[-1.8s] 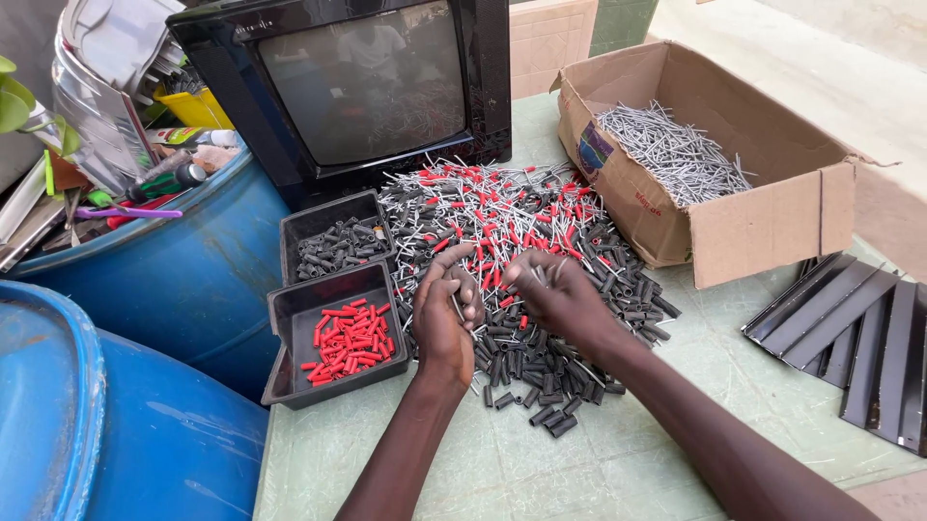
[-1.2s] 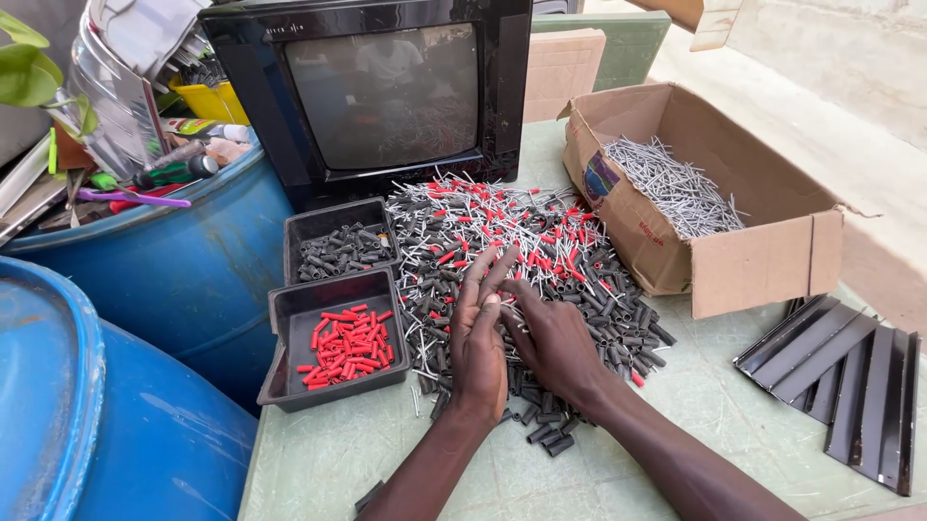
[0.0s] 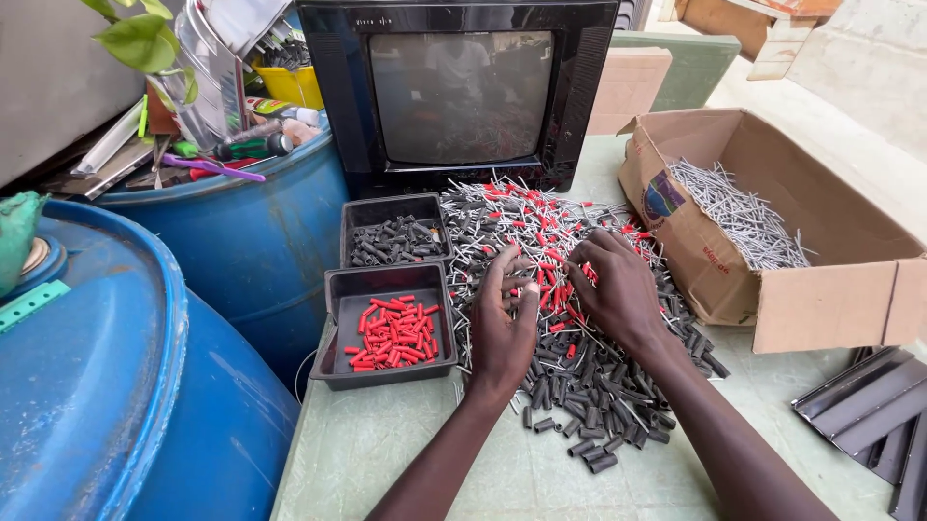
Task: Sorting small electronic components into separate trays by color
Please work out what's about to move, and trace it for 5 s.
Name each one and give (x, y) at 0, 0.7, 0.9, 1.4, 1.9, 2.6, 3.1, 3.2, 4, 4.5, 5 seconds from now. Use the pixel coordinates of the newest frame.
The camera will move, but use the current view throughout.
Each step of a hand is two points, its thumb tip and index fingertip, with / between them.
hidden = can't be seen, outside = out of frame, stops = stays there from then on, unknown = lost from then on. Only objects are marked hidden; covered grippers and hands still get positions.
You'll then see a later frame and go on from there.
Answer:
wire with red sleeve: hidden (562, 292) (558, 292) (563, 292) (562, 293) (570, 294) (569, 294) (579, 306) hidden hidden hidden
left hand: (531, 290)/(517, 249) (549, 291)/(562, 288) (552, 293)/(564, 289) (546, 292)/(562, 290) (559, 304)/(566, 269) (551, 300)/(565, 287) (555, 298)/(562, 305) (559, 299)/(568, 306) (524, 305)/(537, 282) (560, 296)/(566, 284) (496, 278)/(503, 276)
right hand: (567, 267)/(575, 269) (572, 285)/(569, 298) (566, 293)/(566, 304) (571, 291)/(567, 299) (568, 289)/(556, 277) (565, 273)/(566, 282) (565, 284)/(565, 287) (568, 283)/(571, 287) (574, 316)/(582, 322) (557, 295)/(560, 312) (568, 296)/(575, 293)

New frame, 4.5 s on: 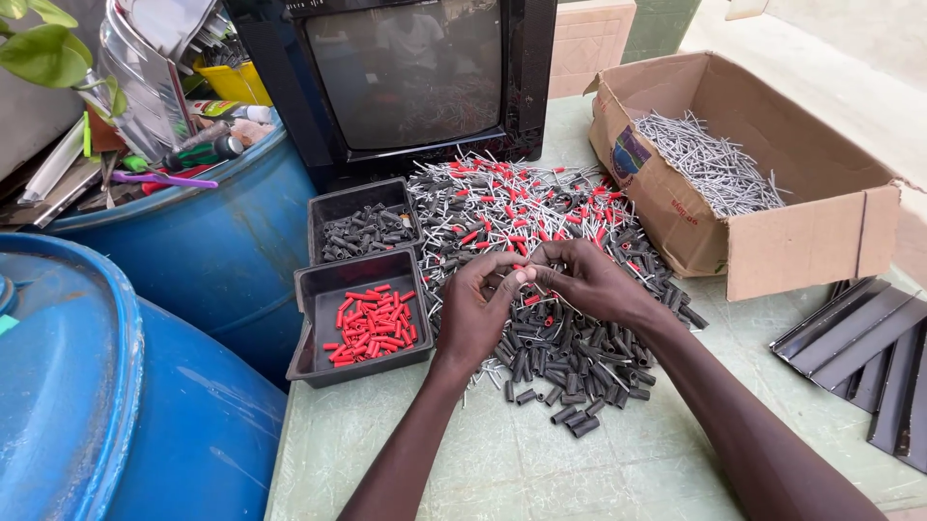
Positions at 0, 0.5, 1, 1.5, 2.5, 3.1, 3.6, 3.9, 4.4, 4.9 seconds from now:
left hand: (523, 272)/(529, 258) (462, 261)/(469, 258) (497, 268)/(500, 273) (507, 263)/(512, 260) (486, 250)/(496, 262) (493, 242)/(494, 244) (500, 249)/(520, 249) (486, 247)/(512, 246) (504, 262)/(510, 248) (515, 272)/(534, 268)
right hand: (522, 271)/(527, 287) (538, 270)/(545, 265) (536, 276)/(540, 269) (520, 274)/(514, 266) (522, 285)/(514, 273) (525, 276)/(516, 261) (503, 268)/(505, 286) (502, 269)/(506, 294) (535, 253)/(541, 278) (541, 263)/(551, 298)

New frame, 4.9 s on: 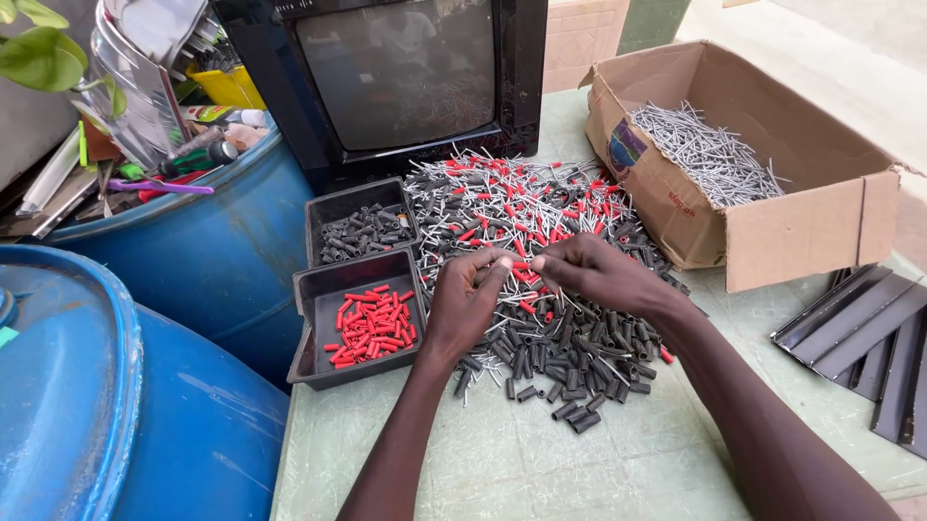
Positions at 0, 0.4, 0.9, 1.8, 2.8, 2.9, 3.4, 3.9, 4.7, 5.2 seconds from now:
left hand: (509, 269)/(528, 263) (515, 258)/(523, 246) (477, 243)/(496, 251) (522, 255)/(538, 288) (501, 248)/(518, 241) (516, 253)/(526, 237) (450, 245)/(485, 221) (491, 245)/(476, 194) (486, 261)/(486, 219) (500, 248)/(510, 237)
right hand: (535, 259)/(546, 294) (519, 260)/(529, 293) (509, 289)/(528, 322) (528, 252)/(519, 252) (521, 238)/(508, 257) (524, 245)/(508, 271) (487, 286)/(492, 275) (545, 232)/(534, 230) (517, 268)/(519, 270) (500, 276)/(498, 294)

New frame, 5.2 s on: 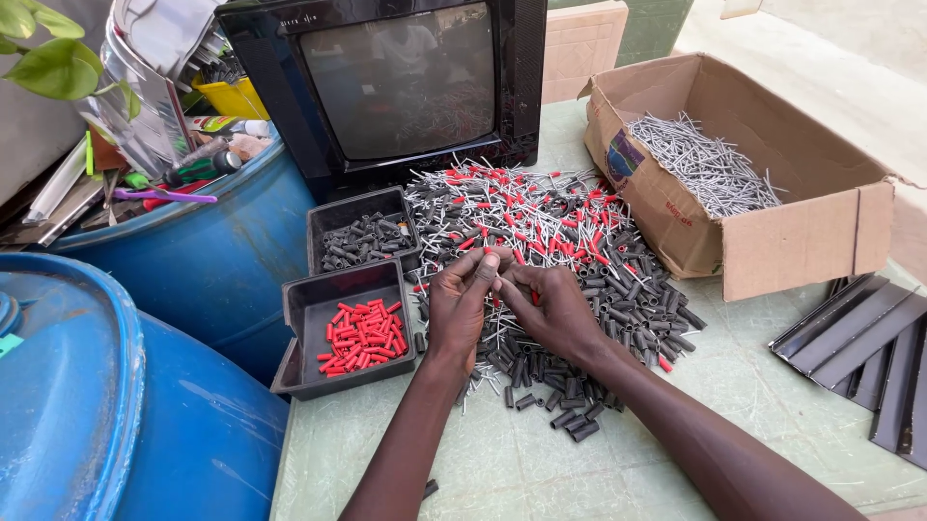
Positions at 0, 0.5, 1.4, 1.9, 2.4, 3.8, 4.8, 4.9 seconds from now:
small bunch of grey wires: hidden hidden hidden hidden hidden (454, 302) (476, 314) (469, 310)
handful of red sleeves: hidden hidden hidden hidden (541, 296) hidden (555, 308) (558, 312)
left hand: (500, 255)/(510, 245) (473, 249)/(487, 244) (483, 255)/(507, 267) (497, 255)/(504, 267) (494, 244)/(504, 264) (432, 245)/(476, 261) (477, 274)/(488, 266) (493, 274)/(505, 275)
right hand: (499, 284)/(497, 302) (510, 283)/(515, 298) (506, 270)/(510, 291) (501, 260)/(508, 289) (503, 269)/(531, 297) (536, 276)/(528, 272) (525, 263)/(519, 274) (528, 262)/(525, 274)

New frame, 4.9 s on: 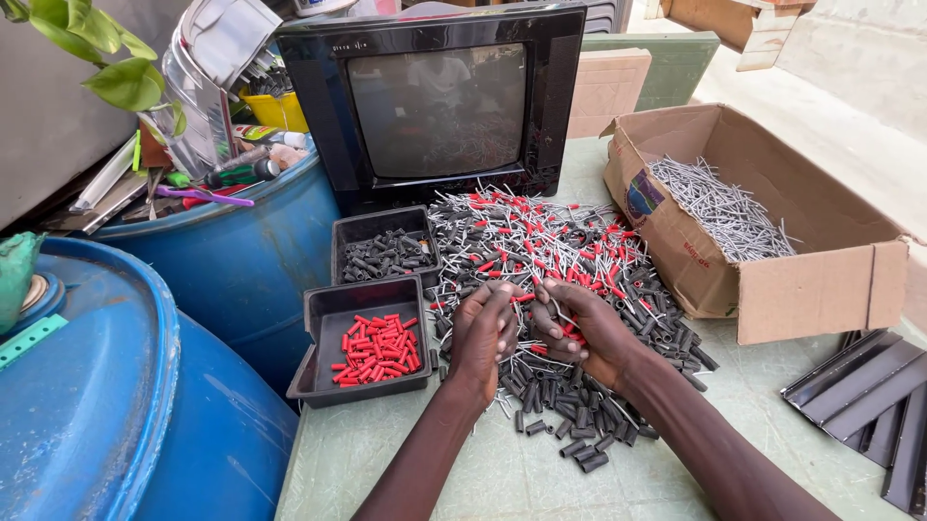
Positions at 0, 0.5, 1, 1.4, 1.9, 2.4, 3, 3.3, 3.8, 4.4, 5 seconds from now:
small bunch of grey wires: (483, 325) (446, 301) (331, 284) (372, 282) (432, 314) (365, 294) hidden hidden hidden hidden hidden
left hand: (509, 292)/(521, 293) (429, 262)/(453, 267) (300, 252)/(328, 253) (342, 260)/(363, 257) (413, 266)/(434, 273) (327, 254)/(352, 255) (459, 277)/(479, 272) (440, 260)/(458, 242) (482, 279)/(485, 248) (513, 267)/(519, 260) (517, 272)/(518, 272)
right hand: (545, 282)/(541, 293) (544, 272)/(530, 304) (374, 233)/(351, 274) (425, 276)/(412, 281) (435, 316)/(449, 320) (418, 314)/(416, 313) (443, 290)/(431, 296) (554, 216)/(563, 236) (607, 230)/(602, 225) (532, 287)/(537, 296) (523, 297)/(526, 322)

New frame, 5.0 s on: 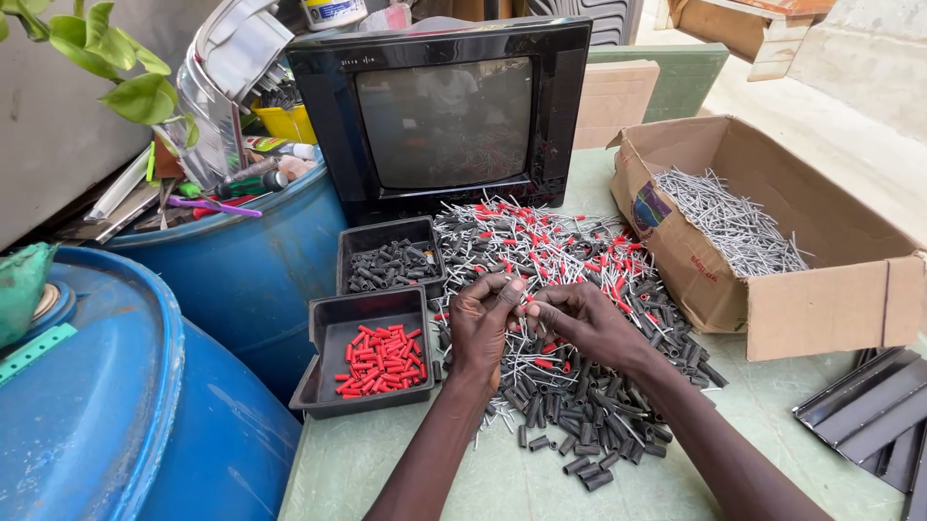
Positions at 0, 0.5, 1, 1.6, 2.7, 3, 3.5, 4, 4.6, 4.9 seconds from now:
left hand: (522, 283)/(524, 283) (503, 287)/(508, 287) (495, 290)/(500, 273) (550, 305)/(554, 312) (542, 317)/(545, 322) (489, 292)/(497, 273) (495, 304)/(507, 286) (534, 298)/(550, 270) (534, 296)/(543, 271) (540, 299)/(548, 277)
right hand: (528, 309)/(531, 334) (565, 279)/(563, 287) (532, 318)/(533, 305) (546, 285)/(545, 284) (624, 241)/(614, 252) (593, 254)/(583, 278) (569, 272)/(556, 287) (554, 281)/(550, 297) (557, 272)/(552, 304) (567, 273)/(566, 303)

